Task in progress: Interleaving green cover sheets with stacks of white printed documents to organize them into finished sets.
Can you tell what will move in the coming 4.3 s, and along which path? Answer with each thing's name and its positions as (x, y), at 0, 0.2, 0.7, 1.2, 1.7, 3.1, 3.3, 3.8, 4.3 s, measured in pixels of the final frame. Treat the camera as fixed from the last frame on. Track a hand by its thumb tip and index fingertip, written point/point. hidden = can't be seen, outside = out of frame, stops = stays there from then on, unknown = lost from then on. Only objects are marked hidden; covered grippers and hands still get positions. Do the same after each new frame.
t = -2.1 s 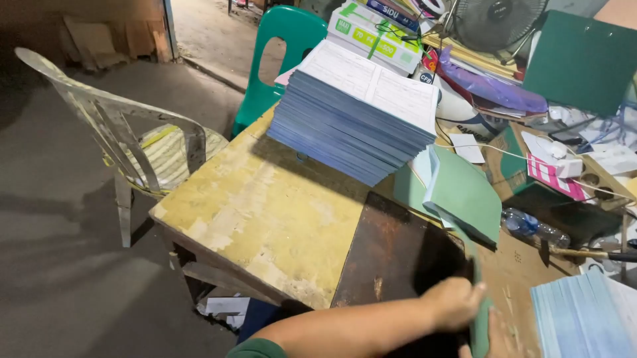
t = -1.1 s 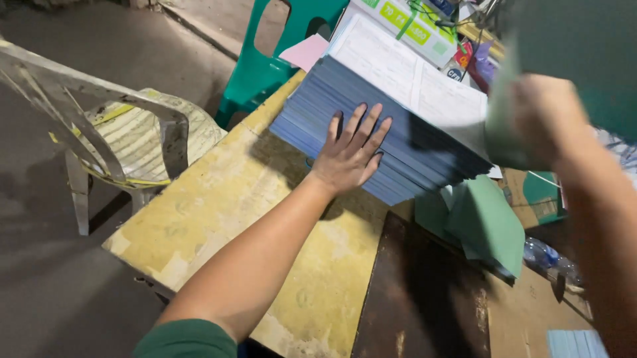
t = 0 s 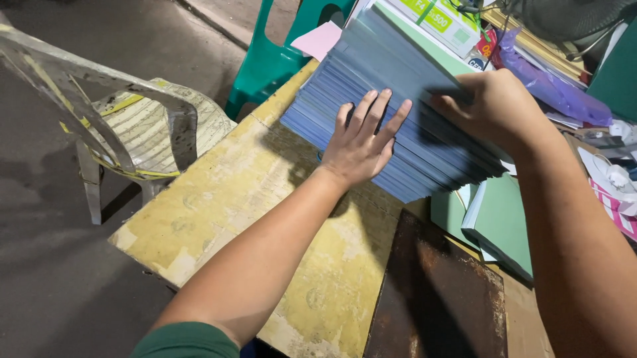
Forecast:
green cover sheet: (423, 45) (428, 43) (436, 48) (437, 47) (421, 48) (448, 59) (442, 48) (418, 47) hidden
bundle of printed documents with green covers: (413, 72) (412, 69) (417, 71) (418, 66) (415, 70) (419, 67) (418, 66) (413, 71) (480, 55)
left hand: (387, 136)/(406, 105) (389, 134)/(405, 104) (384, 134)/(404, 101) (379, 133)/(405, 102) (373, 134)/(403, 105) (370, 129)/(403, 103) (379, 130)/(408, 97) (374, 129)/(412, 97) (385, 134)/(409, 96)
right hand: (433, 100)/(443, 111) (434, 96)/(455, 112) (438, 94)/(490, 101) (438, 97)/(483, 108) (435, 109)/(443, 107) (435, 100)/(460, 106) (434, 103)/(457, 110) (429, 108)/(459, 112) (557, 44)/(564, 50)

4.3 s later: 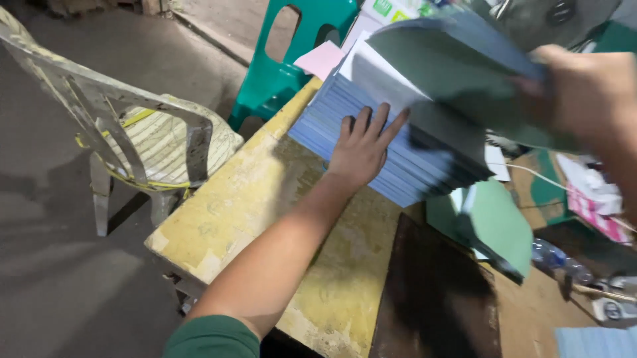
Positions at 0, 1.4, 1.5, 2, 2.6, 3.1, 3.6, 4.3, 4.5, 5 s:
bundle of printed documents with green covers: (463, 75) outside outside outside outside outside outside outside outside (533, 352)
left hand: (382, 144)/(403, 111) (439, 348)/(425, 305) (462, 354)/(451, 311) outside/(430, 313) outside/(450, 326) outside/(507, 351) outside/(409, 301) outside/(478, 344) outside/(407, 297) outside/(451, 328)
right hand: (526, 68)/(532, 72) outside outside outside outside outside outside outside outside outside

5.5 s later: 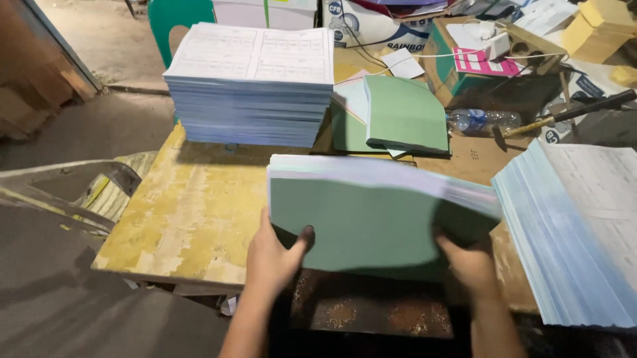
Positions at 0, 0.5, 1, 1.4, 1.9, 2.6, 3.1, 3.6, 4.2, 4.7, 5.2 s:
bundle of printed documents with green covers: (376, 219) (385, 217) (381, 207) (382, 226) (380, 202) (379, 219) (397, 196) (371, 208) (381, 225) (384, 211) (377, 230)
left hand: (314, 233)/(283, 205) (303, 234)/(286, 206) (312, 231)/(301, 205) (310, 239)/(294, 205) (310, 234)/(306, 203) (303, 226)/(287, 200) (309, 225)/(310, 211) (315, 223)/(290, 199) (303, 227)/(271, 188) (299, 233)/(300, 213) (300, 229)/(285, 202)
right hand: (431, 236)/(434, 245) (459, 248)/(477, 210) (425, 234)/(433, 225) (456, 253)/(492, 269) (410, 226)/(424, 234) (450, 240)/(458, 218) (454, 242)/(468, 228) (428, 216)/(442, 218) (460, 247)/(476, 216) (437, 242)/(450, 229) (454, 241)/(462, 225)

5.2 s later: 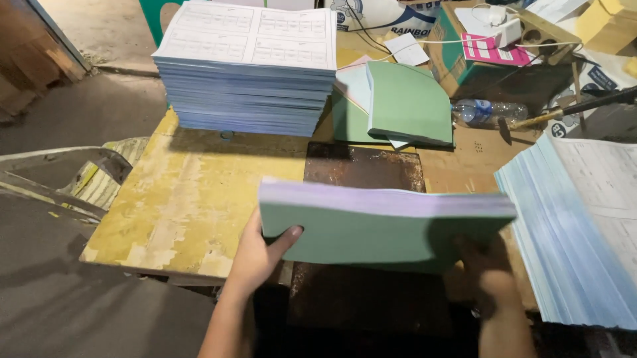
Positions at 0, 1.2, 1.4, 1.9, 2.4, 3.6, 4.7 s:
bundle of printed documents with green covers: (380, 227) (399, 224) (389, 228) (403, 199) (382, 199) (375, 228) (426, 205)
left hand: (302, 226)/(286, 197) (311, 236)/(295, 211) (310, 229)/(289, 197) (318, 229)/(311, 209) (312, 218)/(299, 191) (307, 231)/(298, 212) (381, 232)/(342, 187)
right hand: (458, 238)/(466, 222) (464, 250)/(477, 232) (452, 248)/(461, 232) (460, 245)/(472, 279) (432, 227)/(436, 229) (419, 249)/(445, 166) (442, 246)/(462, 216)

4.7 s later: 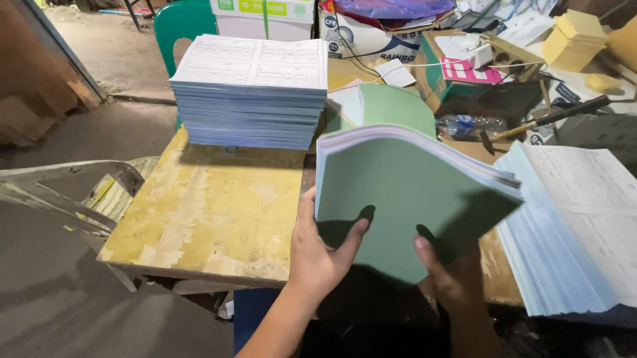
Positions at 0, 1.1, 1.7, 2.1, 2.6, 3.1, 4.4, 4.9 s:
bundle of printed documents with green covers: (403, 199) (401, 180) (392, 180) (400, 191) (410, 174) (397, 202) (386, 169) (368, 183)
left hand: (362, 219)/(330, 184) (353, 220)/(349, 180) (347, 218)/(324, 192) (356, 207)/(331, 166) (358, 223)/(357, 180) (354, 209)/(321, 165) (334, 204)/(333, 174) (339, 189)/(305, 155)
right hand: (421, 237)/(439, 212) (400, 220)/(415, 203) (405, 210)/(429, 190) (424, 232)/(442, 198) (404, 204)/(428, 196) (427, 210)/(446, 192) (403, 197)/(416, 190) (403, 187)/(420, 170)

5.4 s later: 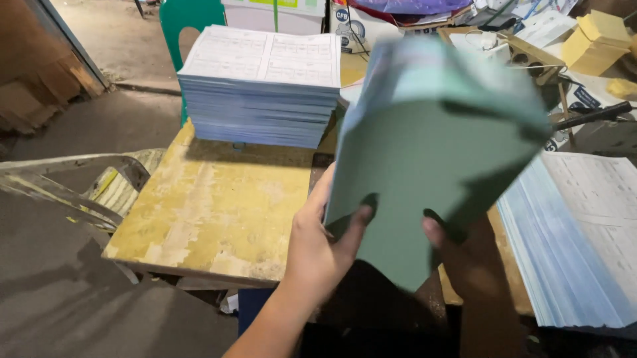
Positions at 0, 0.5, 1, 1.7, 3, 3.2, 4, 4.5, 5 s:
bundle of printed documents with green covers: (423, 164) (392, 165) (403, 195) (410, 158) (390, 187) (400, 172) (399, 176) (438, 150) (408, 156)
left hand: (362, 201)/(345, 155) (346, 197)/(340, 169) (361, 199)/(330, 153) (356, 195)/(348, 163) (358, 204)/(342, 183) (359, 201)/(358, 162) (359, 183)/(328, 152) (366, 186)/(344, 138) (363, 201)/(366, 148)
right hand: (428, 216)/(440, 189) (400, 189)/(424, 169) (435, 226)/(444, 206) (432, 211)/(440, 194) (424, 210)/(432, 194) (411, 206)/(434, 191) (425, 199)/(436, 189) (437, 211)/(435, 205) (413, 179)/(420, 172)

